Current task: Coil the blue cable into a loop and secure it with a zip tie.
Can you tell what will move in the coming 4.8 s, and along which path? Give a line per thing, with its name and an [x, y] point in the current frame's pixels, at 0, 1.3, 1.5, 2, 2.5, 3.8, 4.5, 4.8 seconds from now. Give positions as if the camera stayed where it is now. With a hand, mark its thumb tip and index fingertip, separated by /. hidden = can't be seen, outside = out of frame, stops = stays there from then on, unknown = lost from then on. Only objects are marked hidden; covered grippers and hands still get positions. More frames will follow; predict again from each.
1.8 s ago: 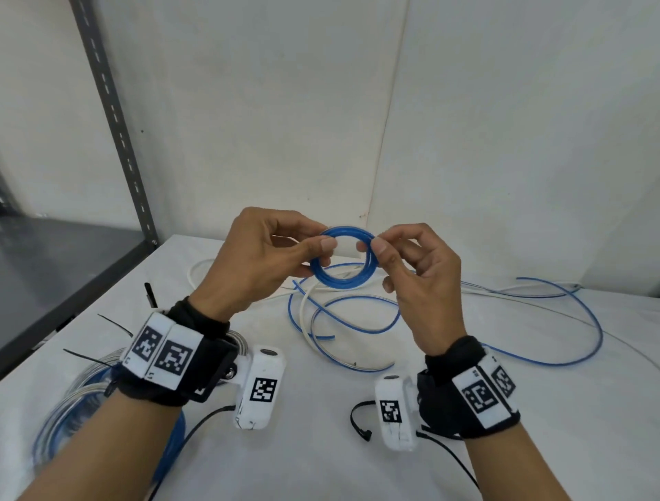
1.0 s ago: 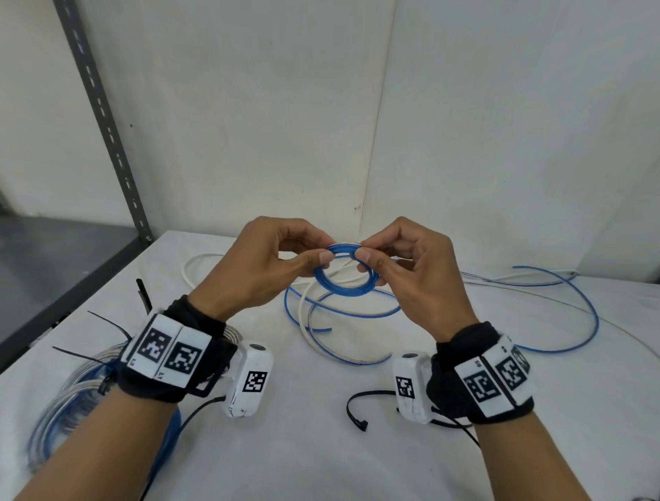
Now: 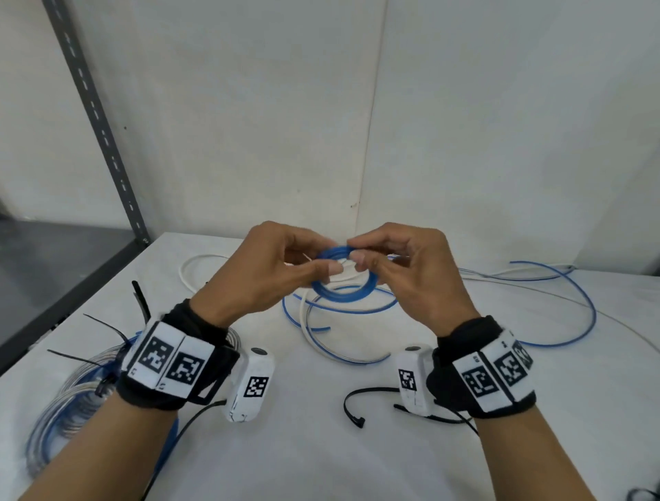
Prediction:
blue cable: [344, 274] [329, 214] [339, 231] [322, 234] [340, 244] [336, 278] [324, 257] [329, 245]
left hand: [338, 264]/[341, 253] [309, 218]/[314, 216] [327, 233]/[327, 221] [307, 225]/[305, 223] [325, 240]/[324, 228] [333, 269]/[332, 253] [312, 248]/[310, 244] [317, 237]/[315, 237]
right hand: [356, 252]/[352, 245] [370, 223]/[367, 205] [372, 226]/[369, 207] [379, 227]/[376, 216] [369, 235]/[365, 223] [355, 259]/[358, 251] [361, 243]/[364, 236] [363, 231]/[371, 224]

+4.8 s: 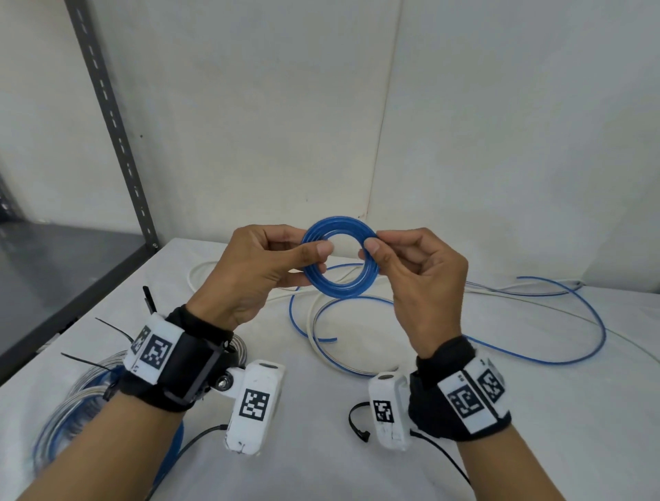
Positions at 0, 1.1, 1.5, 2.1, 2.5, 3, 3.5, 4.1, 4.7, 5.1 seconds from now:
blue cable: [339, 257] [336, 304] [335, 299] [326, 306] [322, 300] [304, 272] [307, 278] [314, 280] [319, 282] [326, 280]
black zip tie: [354, 410] [354, 410] [354, 410] [361, 412] [367, 366] [336, 271] [312, 262] [311, 271] [319, 272] [332, 250]
left hand: [328, 249]/[325, 249] [332, 258]/[337, 292] [338, 261]/[335, 292] [333, 268]/[323, 292] [323, 261]/[317, 285] [294, 238]/[294, 262] [302, 237]/[307, 250] [324, 241]/[331, 254] [323, 246]/[329, 260] [331, 249]/[333, 264]
right hand: [373, 244]/[381, 237] [350, 287]/[348, 272] [351, 284]/[352, 269] [382, 415]/[379, 393] [370, 359]/[374, 348] [335, 280]/[327, 286] [331, 266]/[323, 261] [340, 263]/[334, 304] [339, 264]/[336, 305] [353, 243]/[348, 268]

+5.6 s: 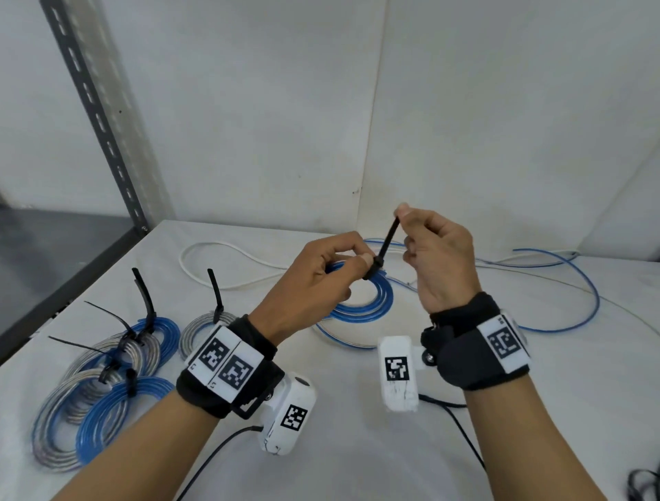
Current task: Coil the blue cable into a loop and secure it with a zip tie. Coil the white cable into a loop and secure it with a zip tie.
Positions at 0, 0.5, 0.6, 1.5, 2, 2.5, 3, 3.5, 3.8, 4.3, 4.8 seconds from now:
blue cable: [360, 292] [363, 297] [368, 303] [363, 303] [360, 303] [275, 328] [218, 391] [203, 390] [214, 391] [218, 396] [231, 403]
black zip tie: [385, 245] [385, 246] [390, 253] [387, 234] [391, 236] [302, 288] [249, 305] [233, 305] [243, 304] stops
white cable: [397, 279] [397, 279] [397, 279] [397, 279] [397, 279] [397, 279] [397, 279] [397, 279] [397, 279] [397, 279] [334, 286]
left hand: [366, 253]/[368, 273] [384, 265]/[371, 286] [391, 271]/[375, 290] [375, 267]/[370, 285] [381, 270]/[366, 287] [265, 333]/[288, 311] [251, 429]/[246, 360] [242, 451]/[239, 396] [240, 430]/[221, 393] [249, 414]/[245, 373] [317, 319]/[309, 329]
right hand: [400, 210]/[396, 215] [397, 215]/[389, 222] [398, 217]/[391, 223] [386, 213]/[371, 213] [390, 213]/[375, 214] [299, 250]/[297, 270] [248, 274]/[235, 284] [246, 277]/[231, 288] [254, 344]/[268, 336] [259, 328]/[295, 331] [323, 331]/[339, 329]

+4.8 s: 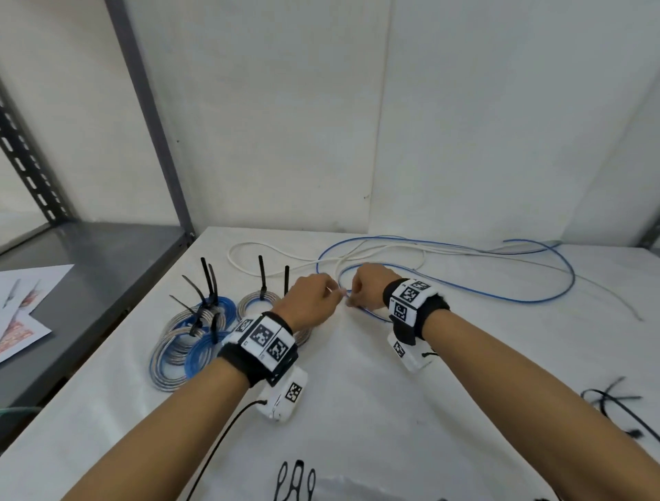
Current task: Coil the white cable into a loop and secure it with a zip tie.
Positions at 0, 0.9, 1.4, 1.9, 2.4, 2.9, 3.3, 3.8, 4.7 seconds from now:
white cable: [356, 260] [421, 206] [465, 153] [566, 191] [475, 137] [396, 153] [360, 161] [373, 201] [345, 206]
left hand: [343, 289]/[336, 299] [388, 206]/[385, 224] [369, 180]/[372, 200] [382, 187]/[389, 194] [348, 171]/[350, 176] [327, 194]/[335, 195] [328, 204]/[336, 200] [376, 213]/[385, 219] [329, 190]/[349, 185]
right hand: [346, 303]/[359, 301] [421, 229]/[456, 207] [469, 221]/[456, 236] [552, 97]/[504, 96] [443, 223]/[450, 222] [431, 176]/[414, 183] [377, 201]/[365, 204] [375, 213]/[366, 218] [352, 235]/[345, 248]

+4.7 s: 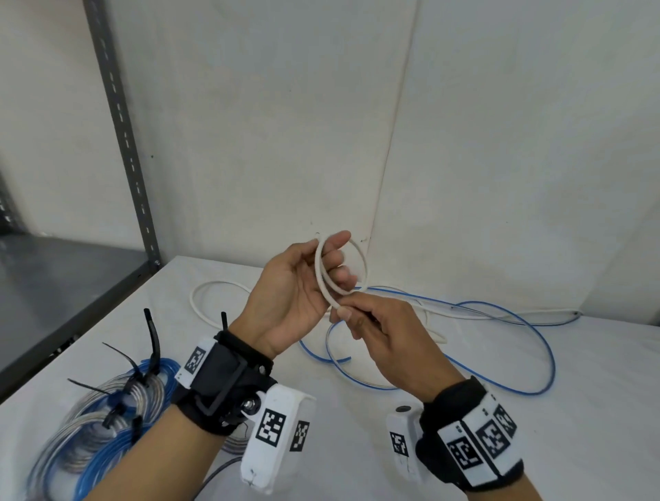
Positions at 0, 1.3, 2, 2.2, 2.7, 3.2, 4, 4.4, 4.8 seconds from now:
white cable: [338, 271] [359, 287] [329, 281] [331, 278] [331, 273] [336, 273] [332, 291] [319, 264] [310, 253]
left hand: [320, 242]/[346, 240] [332, 249]/[330, 282] [322, 256]/[339, 259] [309, 251]/[322, 260] [297, 238]/[301, 253] [315, 234]/[317, 264] [329, 244]/[340, 265] [300, 230]/[309, 250] [278, 221]/[274, 245]
right hand: [344, 306]/[334, 321] [430, 270]/[412, 294] [332, 310]/[334, 318] [329, 308]/[352, 304] [338, 314]/[342, 330] [402, 271]/[419, 304] [332, 289]/[324, 269] [320, 293]/[334, 296] [364, 282]/[374, 294]

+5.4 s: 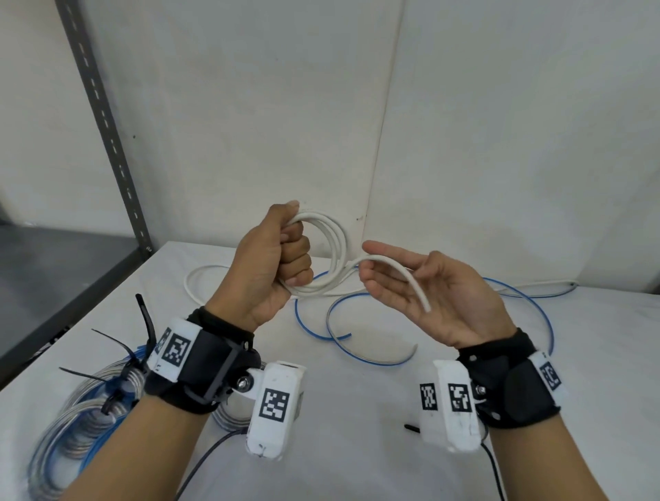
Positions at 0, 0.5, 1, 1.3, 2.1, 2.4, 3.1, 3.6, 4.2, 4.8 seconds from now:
white cable: [322, 254] [345, 272] [339, 278] [340, 280] [379, 268] [381, 271] [368, 274] [359, 277] [360, 286] [361, 286]
left hand: [298, 204]/[274, 239] [334, 224]/[309, 253] [338, 213]/[303, 251] [343, 223]/[310, 255] [344, 231]/[354, 237] [353, 247]/[360, 241] [352, 252]/[349, 248] [341, 238]/[339, 254] [348, 232]/[356, 264] [342, 247]/[351, 264]
right hand: [408, 272]/[367, 250] [381, 241]/[388, 216] [383, 256]/[356, 217] [374, 253]/[357, 219] [401, 232]/[392, 217] [405, 233]/[402, 233] [389, 240]/[374, 239] [380, 243]/[370, 239] [372, 252]/[361, 247] [360, 258]/[367, 257]

